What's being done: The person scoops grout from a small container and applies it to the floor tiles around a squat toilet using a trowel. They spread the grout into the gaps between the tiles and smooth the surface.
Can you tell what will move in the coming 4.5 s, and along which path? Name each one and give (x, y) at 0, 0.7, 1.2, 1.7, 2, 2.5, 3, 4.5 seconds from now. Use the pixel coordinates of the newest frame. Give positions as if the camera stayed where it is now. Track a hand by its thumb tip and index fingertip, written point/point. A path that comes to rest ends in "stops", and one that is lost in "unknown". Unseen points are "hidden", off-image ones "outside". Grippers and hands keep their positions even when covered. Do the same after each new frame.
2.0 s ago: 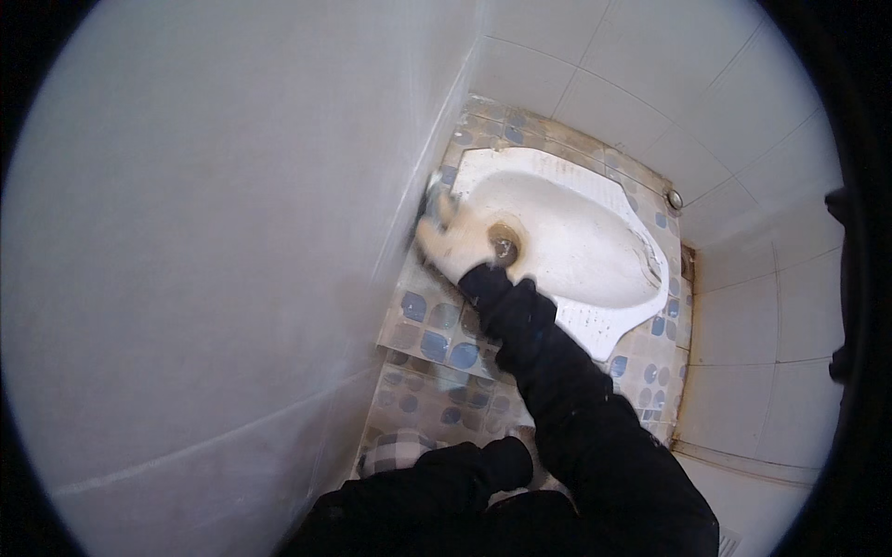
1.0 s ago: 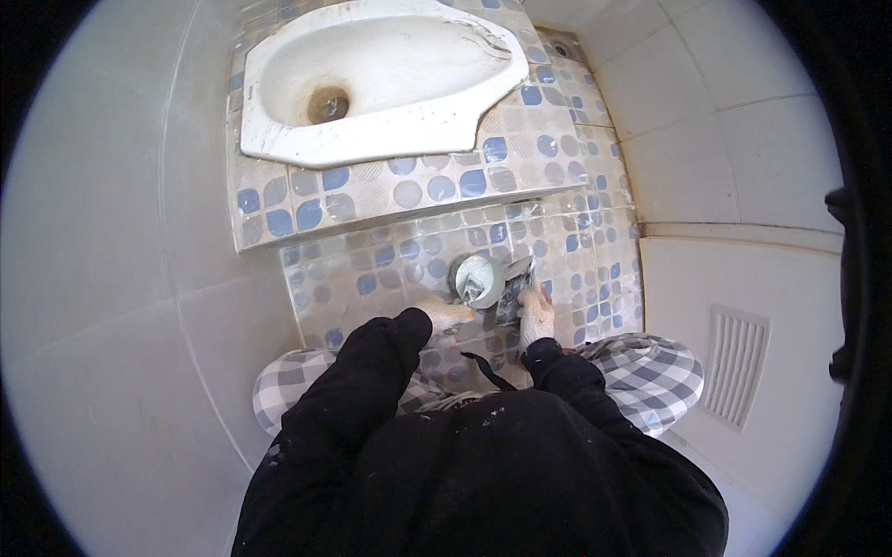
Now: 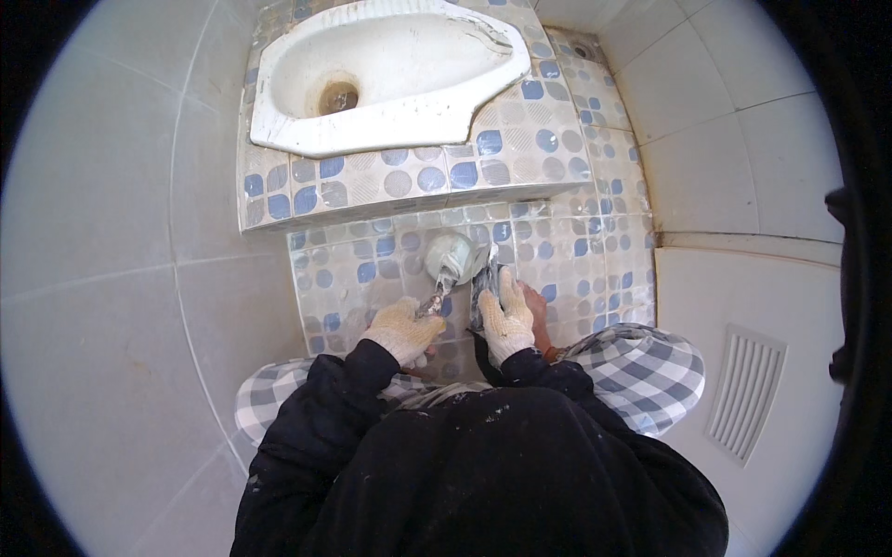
black rectangular grout float: (485, 290) (470, 273) (259, 120) (198, 168) (206, 85) (201, 212) (344, 278) (475, 286)
small metal putty knife: (436, 297) (443, 301) (386, 307) hidden hidden hidden (394, 316) (409, 320)
left hand: (442, 324)/(429, 336) (448, 315)/(421, 312) (466, 381)/(453, 367) unknown
right hand: (481, 296)/(504, 270) (490, 281)/(485, 258) (270, 112)/(272, 90) (193, 200)/(210, 142) (195, 89)/(212, 57) (196, 228)/(205, 174) (385, 266)/(357, 255) (481, 300)/(496, 254)

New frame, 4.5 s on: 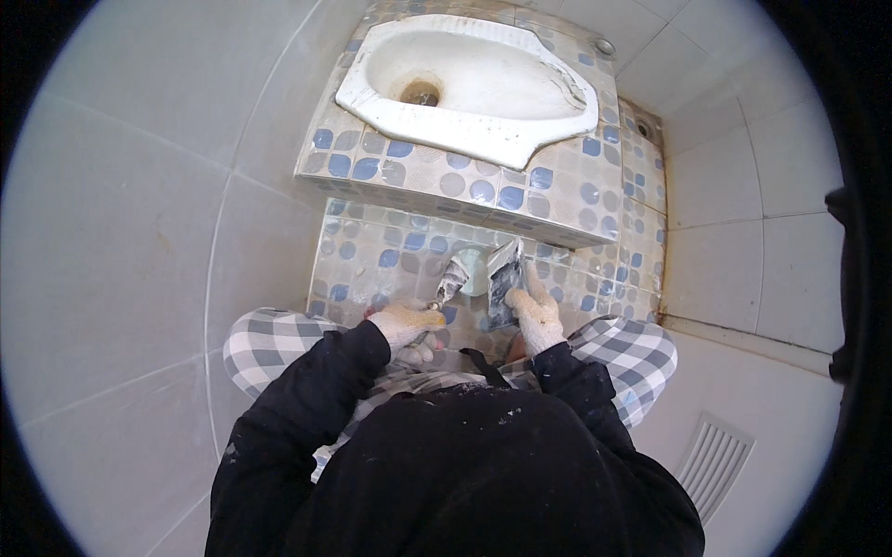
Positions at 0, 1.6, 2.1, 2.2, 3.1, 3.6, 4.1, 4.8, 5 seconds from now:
black rectangular grout float: (505, 283) (490, 320) (520, 290) (517, 294) (525, 285) (489, 329) (503, 293) (531, 291) (514, 295)
small metal putty knife: (446, 290) (460, 302) (465, 298) (467, 299) (464, 296) (462, 291) (465, 304) (465, 295) (468, 293)
left hand: (443, 317)/(441, 323) (450, 306)/(456, 310) (453, 299)/(458, 310) (454, 298)/(459, 309) (459, 301)/(462, 311) (459, 296)/(462, 308) (465, 306)/(466, 318) (465, 301)/(465, 316) (467, 298)/(469, 312)
right hand: (509, 293)/(527, 264) (505, 349)/(503, 297) (512, 322)/(550, 272) (508, 319)/(545, 269) (519, 304)/(533, 280) (486, 353)/(510, 297) (485, 324)/(528, 267) (544, 312)/(523, 292) (521, 323)/(518, 303)

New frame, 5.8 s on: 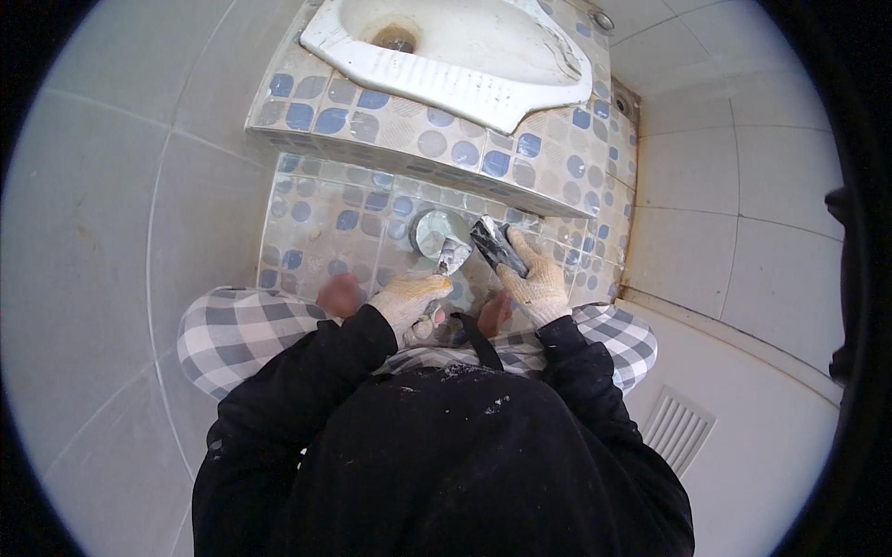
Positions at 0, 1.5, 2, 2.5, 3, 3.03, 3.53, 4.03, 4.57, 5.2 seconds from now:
black rectangular grout float: (498, 248) (482, 252) (484, 258) (528, 167) outside outside outside outside (283, 20) outside
left hand: (446, 283)/(442, 290) (445, 273)/(445, 281) (431, 248)/(433, 256) (443, 245)/(396, 240) (486, 323)/(473, 304) (490, 329)/(479, 302) (469, 300)/(464, 287) (433, 295)/(435, 284) (470, 314)/(453, 286) (437, 304)/(434, 303)
right hand: (503, 270)/(513, 229) (493, 269)/(484, 228) (503, 269)/(489, 234) (564, 183)/(533, 158) outside outside outside outside (282, 26)/(305, 27) outside

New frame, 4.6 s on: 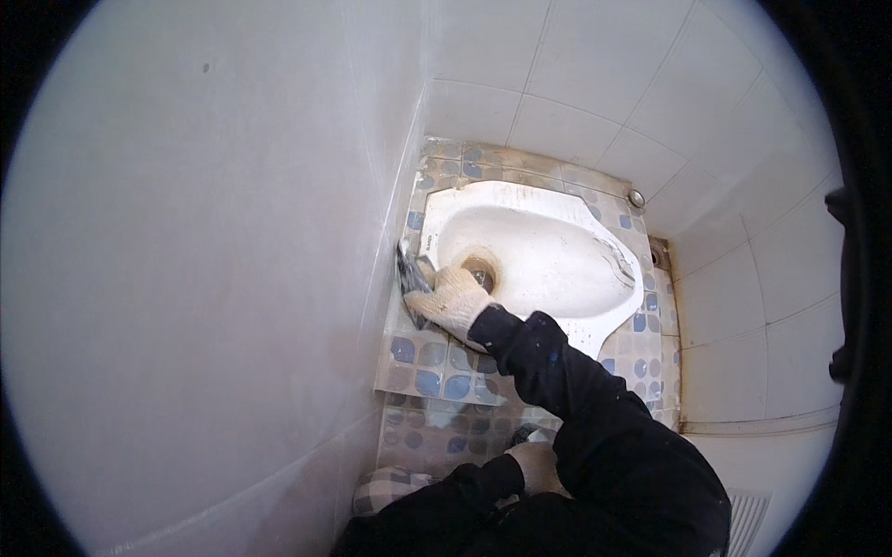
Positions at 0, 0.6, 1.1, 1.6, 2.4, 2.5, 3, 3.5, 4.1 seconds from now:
black rectangular grout float: (413, 283) (460, 158) (425, 197) (438, 157) (453, 153) (439, 144) (434, 177) (402, 362) (583, 386)
left hand: (575, 481)/(558, 464) (536, 472)/(532, 471) (548, 463)/(546, 457) (546, 467)/(544, 460) (538, 481)/(534, 475) (538, 478)/(535, 473) (556, 487)/(551, 484) (565, 517)/(558, 513) (537, 491)/(522, 483)
right hand: (419, 295)/(427, 286) (461, 155)/(457, 149) (429, 203)/(435, 177) (439, 157)/(439, 164) (447, 153)/(450, 147) (434, 145)/(441, 134) (430, 179)/(440, 180) (408, 373)/(399, 344) (621, 360)/(586, 364)

